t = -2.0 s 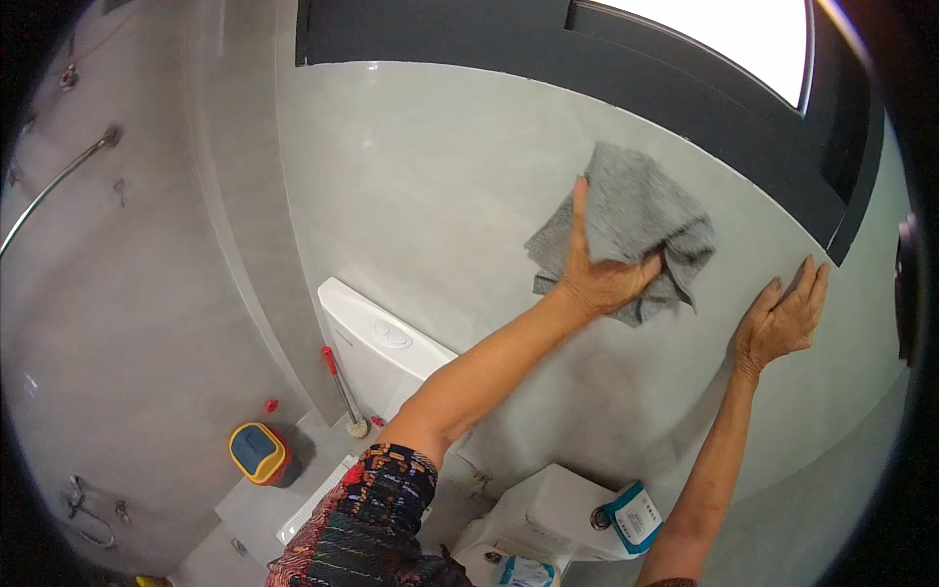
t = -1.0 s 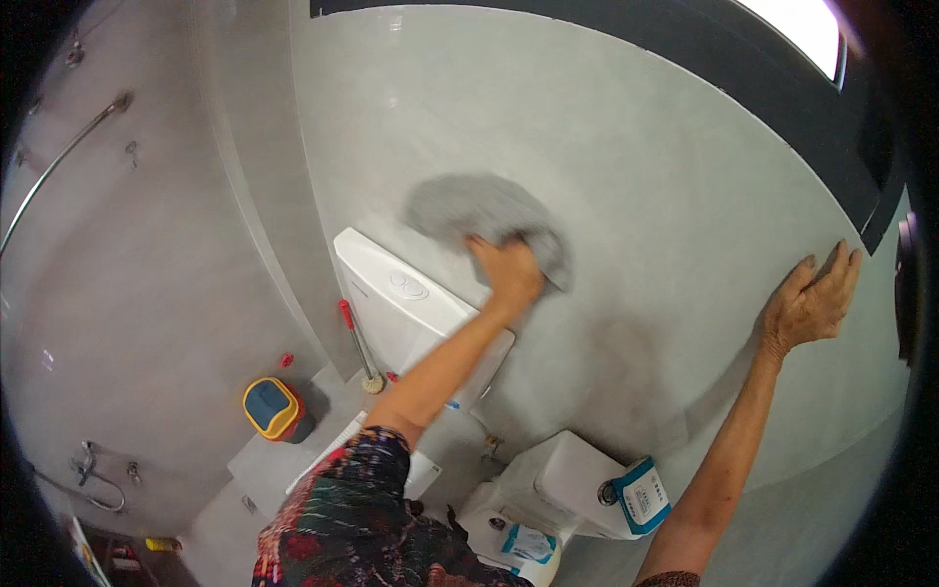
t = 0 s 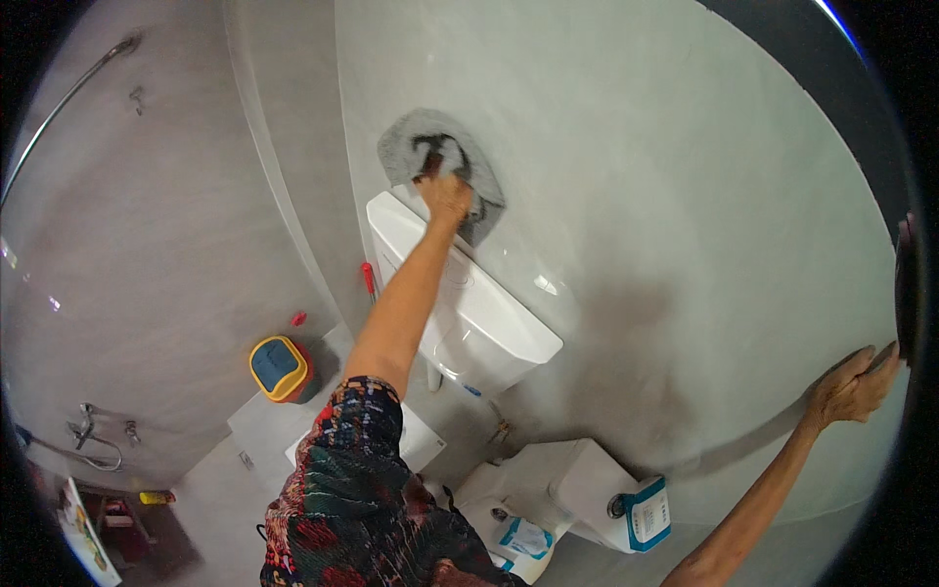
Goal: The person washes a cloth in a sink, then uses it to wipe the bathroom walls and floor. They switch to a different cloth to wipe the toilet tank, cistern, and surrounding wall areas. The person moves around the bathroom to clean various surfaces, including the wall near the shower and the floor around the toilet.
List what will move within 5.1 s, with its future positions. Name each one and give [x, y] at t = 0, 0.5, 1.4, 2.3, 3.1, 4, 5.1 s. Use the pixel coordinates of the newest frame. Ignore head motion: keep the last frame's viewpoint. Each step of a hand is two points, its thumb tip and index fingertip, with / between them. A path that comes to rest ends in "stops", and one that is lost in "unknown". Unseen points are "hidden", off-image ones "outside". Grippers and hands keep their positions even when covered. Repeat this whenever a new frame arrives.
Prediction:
gray cleaning cloth: [440, 164] [433, 218] [483, 285] [409, 302] [451, 201] [744, 157] [628, 252]
left hand: [452, 181]/[444, 173] [444, 241]/[431, 234] [471, 289]/[465, 280] [406, 321]/[408, 296] [473, 225]/[456, 203] [749, 193]/[758, 143] [636, 277]/[636, 238]
right hand: [870, 348]/[897, 344] [871, 348]/[873, 362] [868, 344]/[878, 358] unknown

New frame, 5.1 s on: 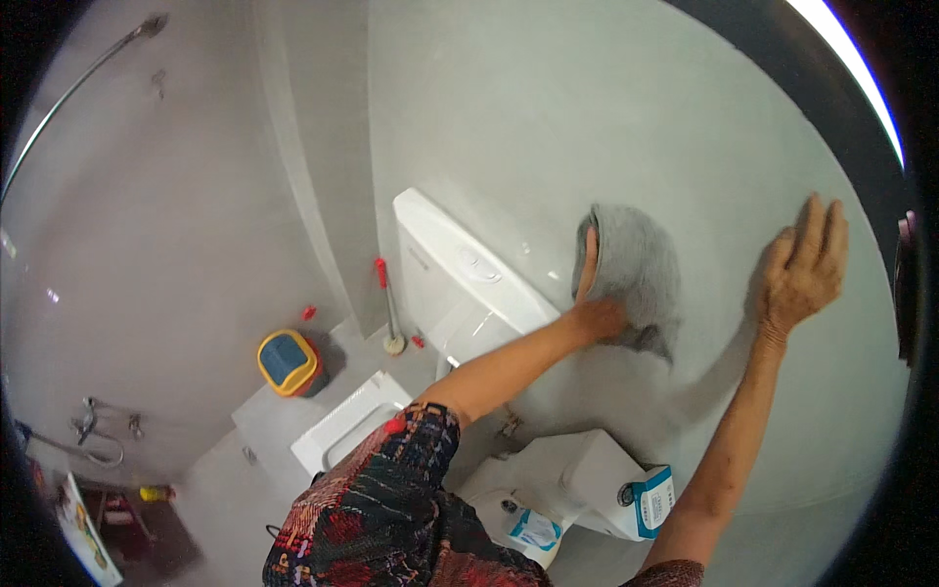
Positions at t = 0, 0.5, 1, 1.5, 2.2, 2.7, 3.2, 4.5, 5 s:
gray cleaning cloth: [631, 274] [453, 194] [554, 197] [535, 199] [523, 93] [689, 202] [525, 104] [529, 204] [464, 296]
left hand: [637, 297]/[639, 262] [453, 193]/[447, 187] [581, 234]/[578, 206] [563, 236]/[565, 208] [543, 133]/[529, 89] [691, 222]/[702, 137] [547, 125]/[544, 96] [545, 244]/[535, 198] [478, 312]/[475, 294]

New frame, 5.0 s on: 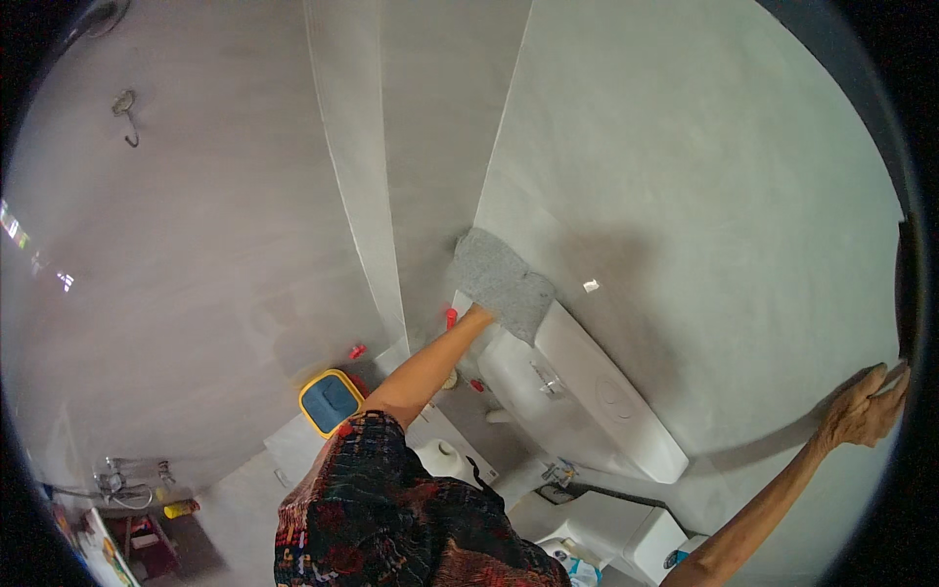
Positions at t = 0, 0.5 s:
gray cleaning cloth: [500, 279] [482, 304]
left hand: [518, 297]/[513, 276] [487, 328]/[486, 315]

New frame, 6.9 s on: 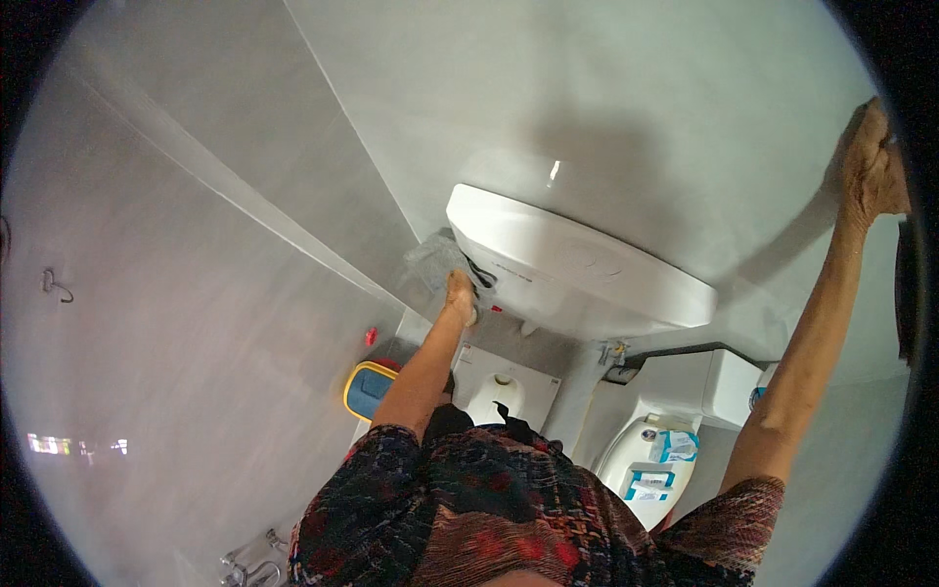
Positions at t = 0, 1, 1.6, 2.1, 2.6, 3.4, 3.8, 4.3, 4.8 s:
gray cleaning cloth: [442, 269] [485, 289] [583, 330] [660, 298] [586, 330] [564, 317] [439, 253] [671, 312] [726, 277]
left hand: [449, 258]/[459, 259] [532, 304]/[505, 266] [550, 313]/[559, 283] [565, 293]/[595, 249] [567, 295]/[594, 251] [570, 288]/[600, 249] [572, 291]/[597, 248] [574, 290]/[602, 251] [693, 207]/[737, 169]

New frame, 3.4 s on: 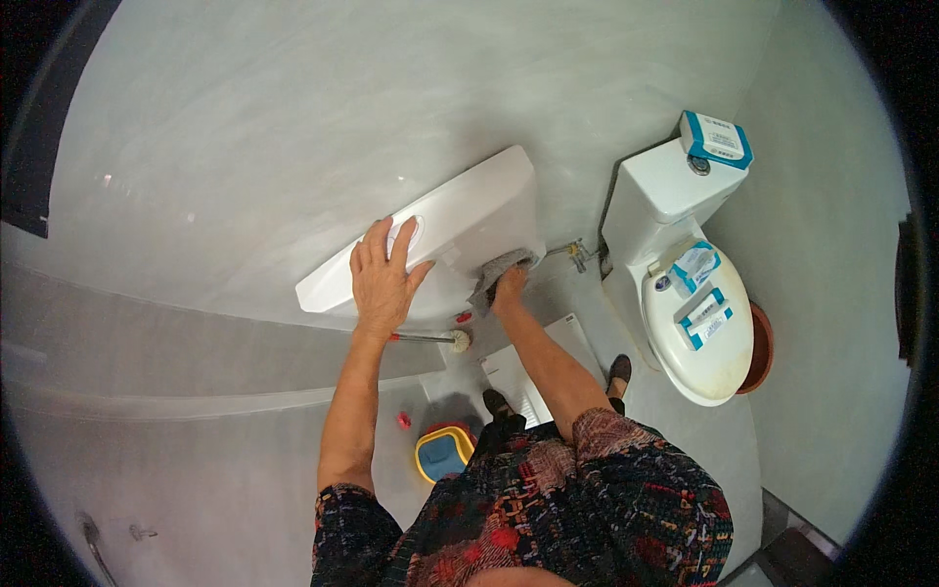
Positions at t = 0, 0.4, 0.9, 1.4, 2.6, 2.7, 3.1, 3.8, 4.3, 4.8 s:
gray cleaning cloth: [496, 274] [352, 320] [532, 197] [559, 120] [646, 31] [670, 40] [618, 11] [723, 52] [671, 31] [723, 75]
left hand: [429, 265]/[413, 222] [432, 265]/[412, 224] [434, 262]/[416, 222] [407, 135]/[377, 87] [417, 95]/[390, 56] unknown
right hand: [502, 259]/[501, 253] [402, 285]/[388, 285] [535, 197]/[544, 175] [565, 119]/[604, 98] [626, 48]/[656, 14] [657, 43]/[692, 29] [592, 45]/[599, 2] [726, 45]/[743, 52] [648, 46]/[680, 13] [738, 66]/[749, 60]

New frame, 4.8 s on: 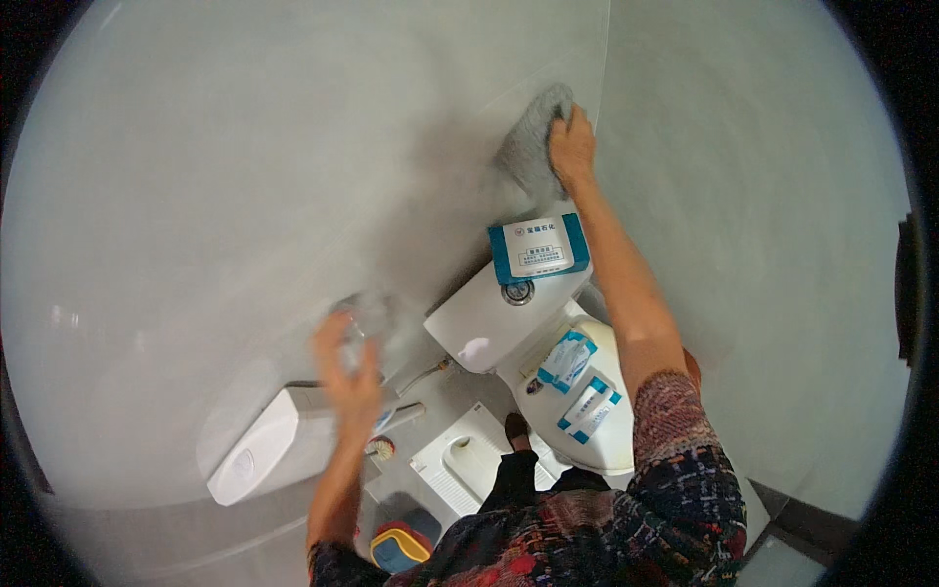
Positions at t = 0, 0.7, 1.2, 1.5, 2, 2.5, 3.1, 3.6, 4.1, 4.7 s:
gray cleaning cloth: [536, 144] [604, 302] [583, 279] [519, 275] [553, 238] [449, 335] [572, 275] [546, 235] [544, 279] [481, 299]
white and teal tissue pack: [537, 248] [558, 296] [592, 398] stops
left hand: [362, 345]/[342, 321] [544, 319]/[517, 314] [581, 409]/[572, 406] [580, 410]/[572, 404] [503, 390]/[486, 388] [413, 364]/[444, 337] [465, 323]/[421, 331] [464, 326]/[420, 324] [465, 324]/[421, 324] [449, 327]/[424, 327]
right hand: [554, 122]/[573, 101] [611, 277]/[608, 260] [590, 273]/[599, 241] [521, 283]/[504, 259] [537, 244]/[537, 222] [447, 354]/[435, 340] [571, 290]/[569, 263] [540, 246]/[538, 215] [550, 312]/[539, 280] [465, 295]/[468, 284]

